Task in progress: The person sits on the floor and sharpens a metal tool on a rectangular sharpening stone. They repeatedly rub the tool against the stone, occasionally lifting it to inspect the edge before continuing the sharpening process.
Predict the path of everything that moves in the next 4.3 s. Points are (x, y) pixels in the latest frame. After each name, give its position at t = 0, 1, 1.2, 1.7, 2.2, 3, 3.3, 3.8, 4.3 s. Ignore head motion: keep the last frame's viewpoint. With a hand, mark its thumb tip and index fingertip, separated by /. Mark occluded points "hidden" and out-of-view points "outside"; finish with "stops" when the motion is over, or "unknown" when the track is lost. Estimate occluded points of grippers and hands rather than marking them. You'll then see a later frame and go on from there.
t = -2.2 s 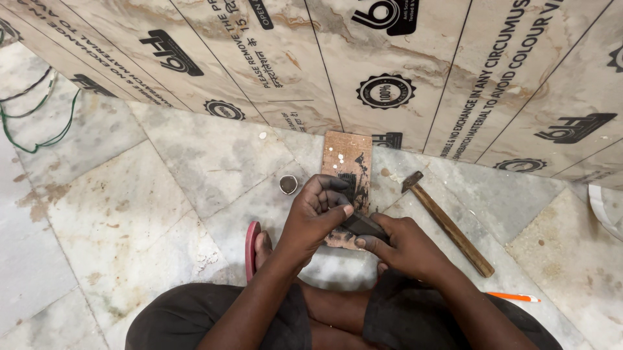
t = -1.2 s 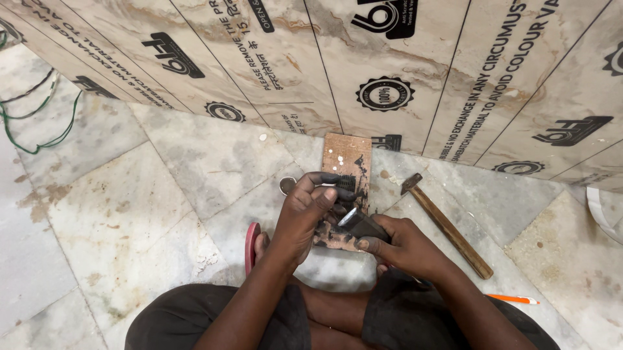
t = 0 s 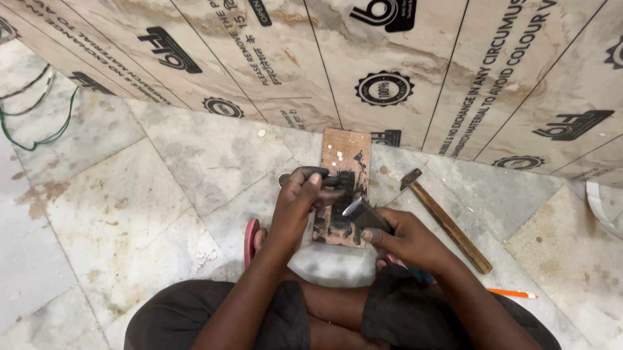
wide chisel with blue and red handle: (387, 238) (391, 233) (394, 230) (409, 220) (409, 219) (410, 217) (405, 220) (384, 232) (378, 234)
left hand: (314, 177)/(326, 176) (317, 199)/(314, 182) (321, 200)/(325, 172) (319, 202)/(324, 179) (328, 171)/(317, 174) (333, 143)/(331, 146) (332, 155)/(354, 170) (350, 199)/(353, 174) (350, 200)/(349, 176)
right hand: (364, 233)/(361, 230) (366, 221)/(367, 221) (370, 217)/(371, 221) (385, 205)/(388, 213) (390, 201)/(387, 206) (389, 196)/(387, 203) (389, 202)/(383, 208) (364, 222)/(357, 219) (355, 234)/(353, 218)

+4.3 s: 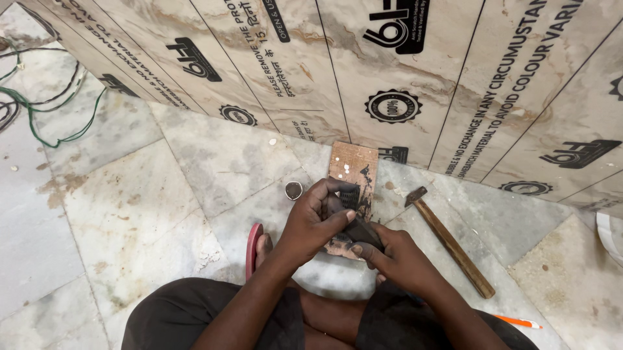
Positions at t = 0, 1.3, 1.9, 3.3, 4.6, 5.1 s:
wide chisel with blue and red handle: (378, 250) (402, 244) (399, 244) (365, 267) (359, 266) (373, 261)
left hand: (352, 214)/(353, 191) (332, 198)/(370, 203) (365, 222)/(358, 215) (364, 221)/(351, 218) (360, 221)/(349, 217) (346, 207)/(332, 207)
right hand: (356, 248)/(355, 233) (387, 229)/(378, 226) (387, 229)/(379, 228) (367, 253)/(350, 253) (355, 261)/(343, 255) (386, 225)/(356, 229)

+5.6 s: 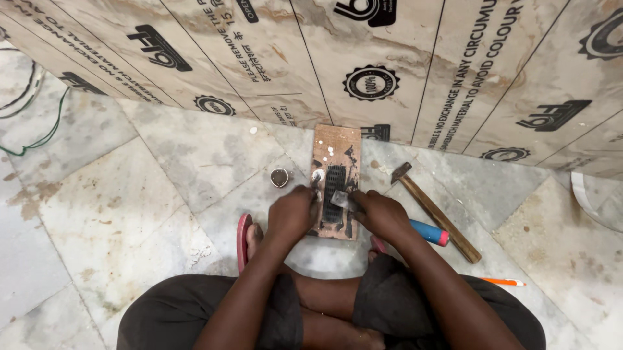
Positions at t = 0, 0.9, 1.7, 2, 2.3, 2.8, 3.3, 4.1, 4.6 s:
wide chisel with blue and red handle: (387, 217) (384, 231) (381, 211) (380, 216) (378, 215) (374, 221) (384, 209) (382, 216) (382, 192)
left hand: (315, 204)/(313, 197) (332, 246)/(336, 209) (313, 187)/(305, 157) (317, 184)/(313, 158) (315, 182)/(312, 160) (311, 180)/(311, 162) (298, 176)/(297, 163) (328, 227)/(328, 191) (325, 208)/(328, 171)
right hand: (354, 217)/(353, 197) (351, 222)/(344, 205) (376, 172)/(360, 185) (380, 176)/(358, 187) (378, 179)/(353, 189) (370, 188)/(347, 197) (350, 207)/(345, 187) (346, 208)/(341, 192) (348, 185)/(342, 181)

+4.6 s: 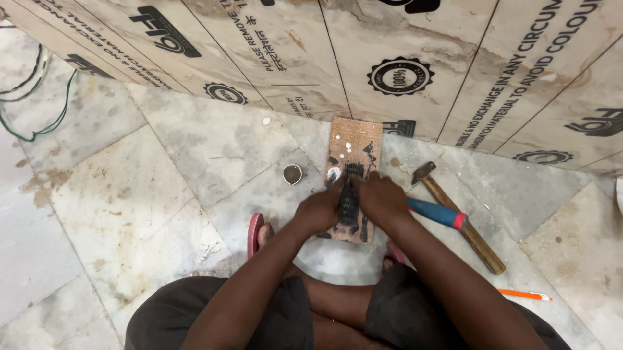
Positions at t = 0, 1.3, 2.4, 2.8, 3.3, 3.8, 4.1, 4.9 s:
wide chisel with blue and red handle: (399, 200) (399, 213) (400, 234) (400, 209) (401, 205) (403, 208) (400, 246) (404, 205)
left hand: (336, 215)/(341, 175) (344, 219)/(350, 183) (341, 238)/(346, 204) (341, 221)/(349, 186) (345, 221)/(349, 181) (347, 220)/(353, 181) (342, 252)/(345, 212) (347, 222)/(350, 181)
right hand: (363, 192)/(356, 186) (368, 203)/(361, 186) (364, 215)/(363, 205) (366, 197)/(361, 182) (367, 193)/(360, 176) (369, 197)/(363, 183) (368, 228)/(357, 207) (366, 193)/(361, 182)

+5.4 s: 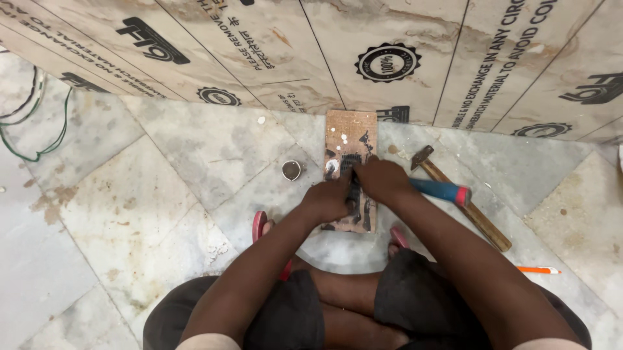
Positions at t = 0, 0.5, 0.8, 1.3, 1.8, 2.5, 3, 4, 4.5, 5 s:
wide chisel with blue and red handle: (404, 183) (402, 187) (403, 220) (402, 194) (401, 216) (401, 203) (403, 211) (407, 221) stops
left hand: (349, 207)/(346, 168) (350, 211)/(347, 168) (344, 238)/(345, 197) (327, 198)/(334, 170) (345, 227)/(347, 195) (352, 222)/(348, 183) (352, 231)/(348, 194) (351, 238)/(349, 200) stops
right hand: (363, 179)/(360, 172) (366, 180)/(358, 165) (368, 206)/(356, 183) (363, 179)/(356, 166) (364, 199)/(355, 183) (369, 193)/(359, 173) (368, 199)/(361, 182) (370, 211)/(359, 186) stops

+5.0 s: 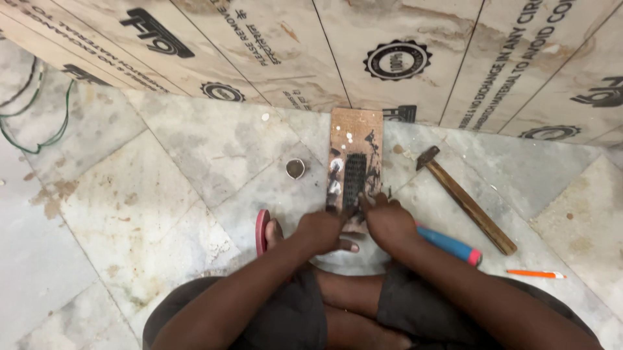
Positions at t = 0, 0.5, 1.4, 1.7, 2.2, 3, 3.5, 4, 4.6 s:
wide chisel with blue and red handle: (412, 229) (412, 223) (413, 190) (415, 219) (416, 223) (414, 190) (411, 187) (414, 191) (416, 192)
left hand: (355, 246)/(354, 203) (356, 242)/(354, 204) (361, 221)/(355, 184) (358, 248)/(354, 207) (358, 250)/(357, 209) (360, 214)/(357, 177) (358, 210)/(355, 173) (357, 215)/(357, 176) (362, 213)/(360, 177)
right hand: (374, 213)/(363, 192) (371, 209)/(362, 189) (371, 187)/(365, 176) (375, 218)/(362, 193) (373, 217)/(366, 200) (374, 183)/(366, 169) (370, 179)/(367, 169) (375, 180)/(367, 167) (375, 183)/(371, 171)

